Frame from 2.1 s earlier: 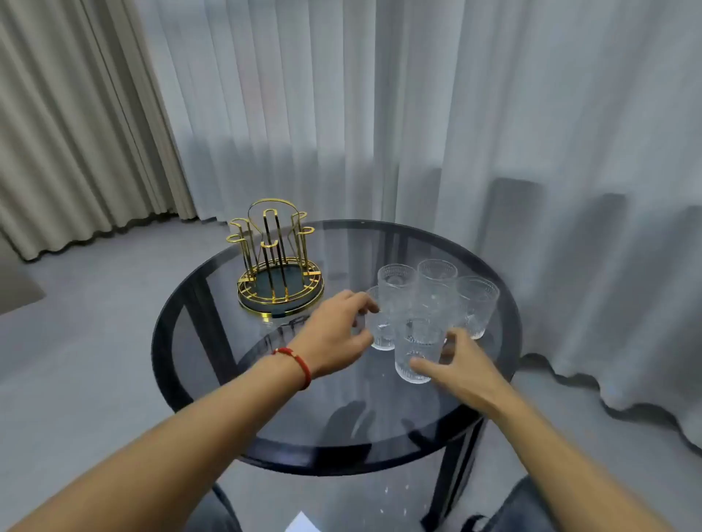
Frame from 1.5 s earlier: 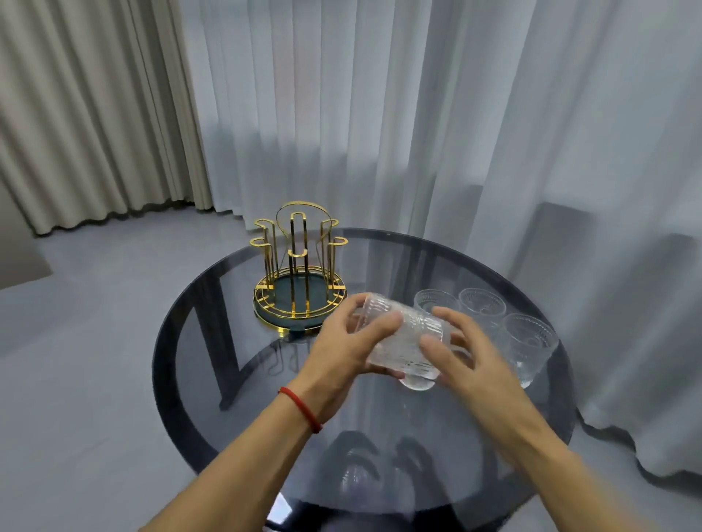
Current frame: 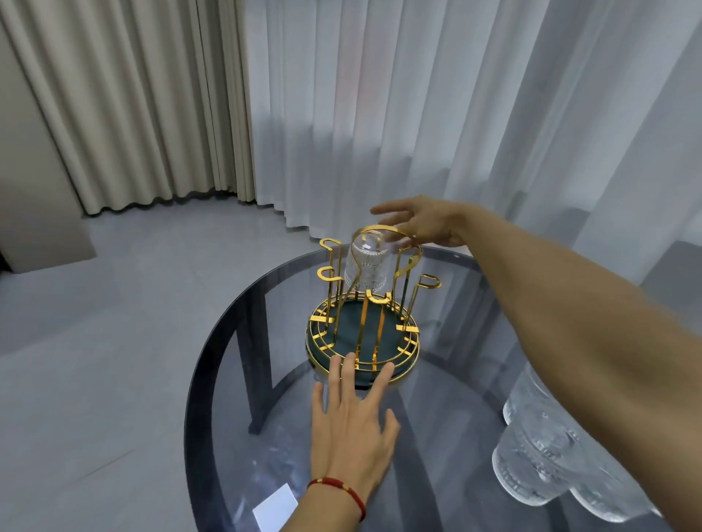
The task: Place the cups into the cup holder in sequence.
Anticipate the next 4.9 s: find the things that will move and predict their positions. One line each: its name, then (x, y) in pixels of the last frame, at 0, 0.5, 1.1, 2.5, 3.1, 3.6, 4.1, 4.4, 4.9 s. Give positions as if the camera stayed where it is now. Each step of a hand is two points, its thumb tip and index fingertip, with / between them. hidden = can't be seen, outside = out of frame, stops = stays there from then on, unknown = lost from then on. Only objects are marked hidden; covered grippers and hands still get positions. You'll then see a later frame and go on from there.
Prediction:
clear ribbed glass cup: (534, 459) (539, 459) (505, 443) (328, 201) (328, 260) (328, 267) stops
clear ribbed glass cup: (524, 397) (524, 397) (524, 397) (524, 397) (524, 397) (524, 397) (524, 397) (524, 397) (536, 406)
left hand: (390, 407)/(386, 359) (401, 398)/(399, 364) (564, 483)/(533, 406) (377, 400)/(357, 357) (373, 402)/(356, 359) (375, 404)/(355, 361) (393, 412)/(381, 371) (451, 437)/(444, 398) (457, 433)/(451, 410)
right hand: (388, 242)/(373, 216) (545, 414)/(553, 389) (510, 506)/(520, 407) (324, 171)/(343, 147) (313, 252)/(321, 222) (324, 263)/(318, 222) (471, 355)/(463, 337) (530, 410)/(565, 363) (528, 402)/(554, 354)

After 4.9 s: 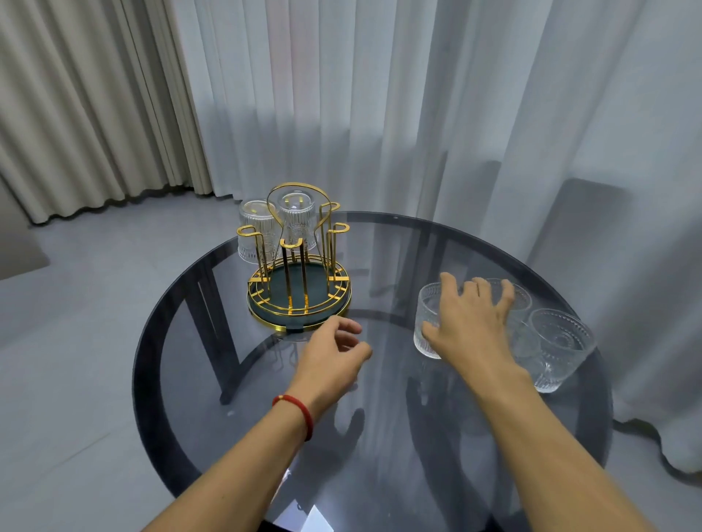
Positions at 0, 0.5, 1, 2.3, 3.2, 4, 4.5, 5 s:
clear ribbed glass cup: (433, 320) (358, 344) (350, 322) (334, 212) (333, 228) stops
clear ribbed glass cup: (520, 353) (520, 353) (520, 353) (520, 353) (520, 353) (490, 361) (436, 344) (375, 357)
left hand: (365, 348)/(361, 330) (386, 328)/(369, 304) (346, 326)/(338, 298) (321, 343)/(307, 305) (321, 344)/(306, 303) (373, 339)/(374, 308) (391, 342)/(394, 340) (389, 313)/(399, 319)
right hand: (428, 318)/(448, 277) (346, 377)/(339, 292) (371, 295)/(365, 295) (325, 206)/(334, 174) (380, 228)/(371, 215) (472, 347)/(505, 306) (441, 379)/(438, 317) (356, 383)/(351, 295)

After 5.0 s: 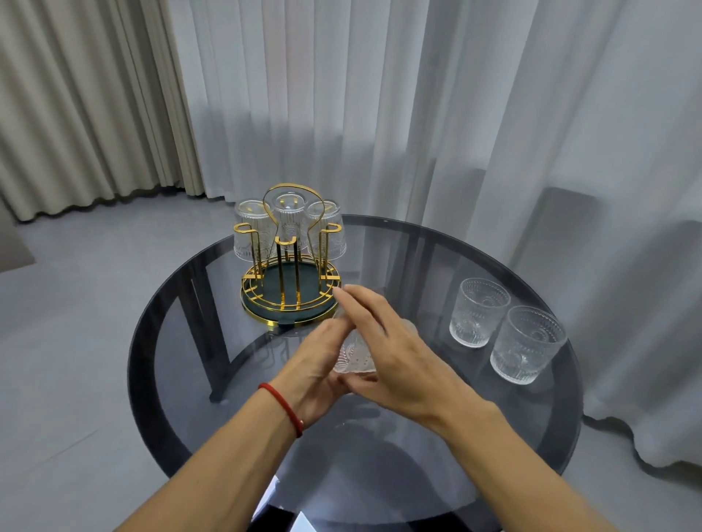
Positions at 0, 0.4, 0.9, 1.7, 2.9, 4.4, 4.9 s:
clear ribbed glass cup: (362, 346) (326, 322) (256, 213) (242, 256) (248, 253) stops
clear ribbed glass cup: (525, 344) (525, 344) (525, 344) (525, 344) (519, 333) (375, 263) (322, 236)
left hand: (375, 303)/(384, 311) (304, 294)/(327, 299) (299, 326)/(287, 299) (297, 332)/(285, 301) (372, 341)/(384, 320) (322, 334)/(314, 304) (319, 354)/(315, 329)
right hand: (344, 370)/(340, 287) (332, 311)/(347, 282) (242, 210)/(272, 158) (222, 243)/(246, 218) (482, 334)/(552, 299) (367, 263)/(406, 232) (306, 233)/(334, 192)

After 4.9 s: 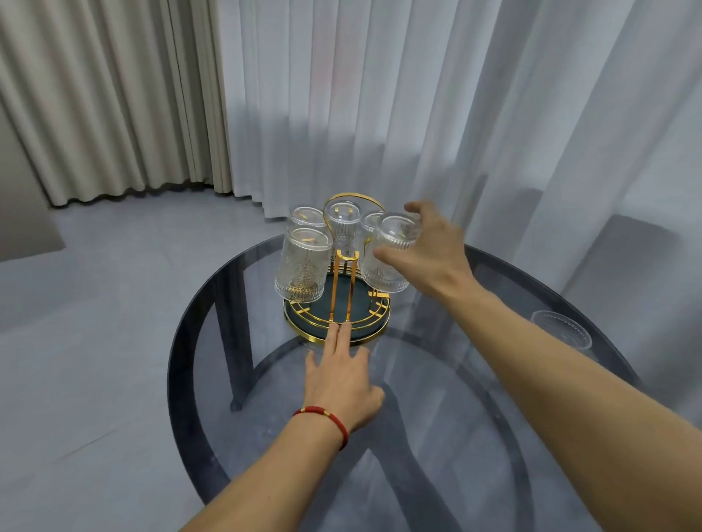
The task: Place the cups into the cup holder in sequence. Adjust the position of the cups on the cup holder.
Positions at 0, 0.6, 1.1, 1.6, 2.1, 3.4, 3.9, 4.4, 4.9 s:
clear ribbed glass cup: (391, 253) (389, 270) (389, 270) (389, 270) (389, 270) (389, 270) (389, 270) (389, 269) (396, 269)
clear ribbed glass cup: (559, 332) (559, 332) (552, 346) (495, 343) (424, 356) (345, 275) stops
left hand: (374, 382)/(367, 352) (378, 372)/(379, 335) (402, 366)/(408, 335) (447, 360)/(427, 329) (427, 342)/(407, 321) (360, 375)/(354, 329) (364, 373)/(360, 327) (386, 366)/(379, 321) (382, 365)/(375, 322)
right hand: (374, 249)/(405, 206) (395, 268)/(418, 234) (521, 359)/(604, 331) (482, 375)/(509, 323) (453, 350)/(435, 334) (328, 258)/(346, 231) (412, 247)/(407, 231) (389, 273)/(391, 234) (383, 256)/(407, 223)

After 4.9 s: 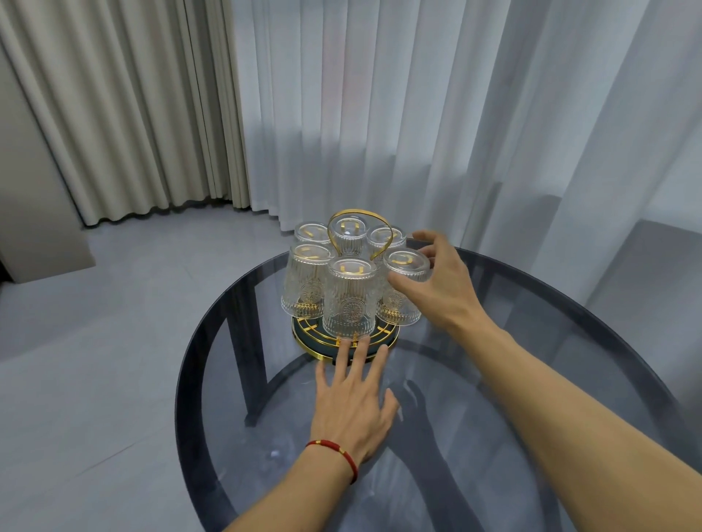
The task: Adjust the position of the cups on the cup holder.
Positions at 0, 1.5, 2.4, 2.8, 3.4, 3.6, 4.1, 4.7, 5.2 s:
clear ribbed glass cup: (350, 236) (350, 236) (350, 236) (350, 236) (347, 235) (342, 233) (341, 232) (332, 228) (303, 222)
clear ribbed glass cup: (386, 239) (382, 240) (384, 235) (370, 235) stops
clear ribbed glass cup: (403, 285) (385, 275) stops
right hand: (388, 273)/(412, 239) (396, 197)/(388, 207) (405, 202)/(389, 231) (405, 189)/(388, 212) (343, 177)/(343, 231) (334, 172)/(342, 223) (336, 171)/(346, 210) (347, 170)/(347, 215) (318, 185)/(319, 224)

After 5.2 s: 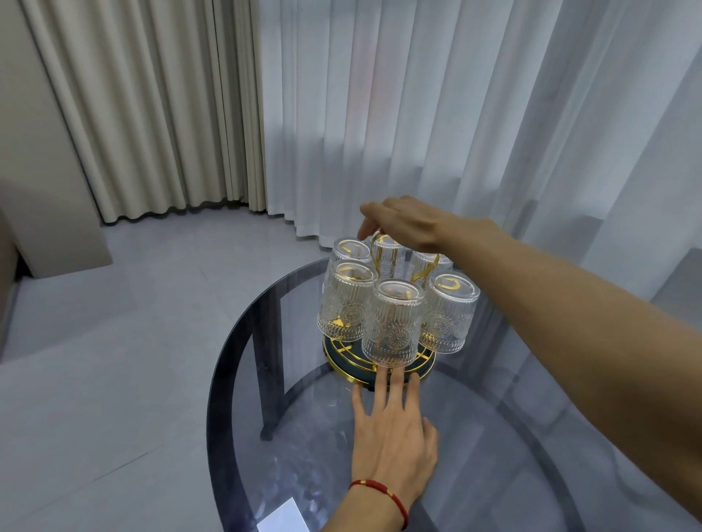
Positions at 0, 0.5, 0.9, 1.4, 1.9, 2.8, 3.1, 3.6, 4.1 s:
right hand: (365, 202)/(360, 242) (346, 225)/(349, 251) (337, 221)/(335, 244) (338, 218)/(334, 242) (344, 223)/(347, 243) (335, 280)/(370, 253) (328, 282)/(364, 257) (323, 291)/(355, 269) (328, 295)/(357, 270)

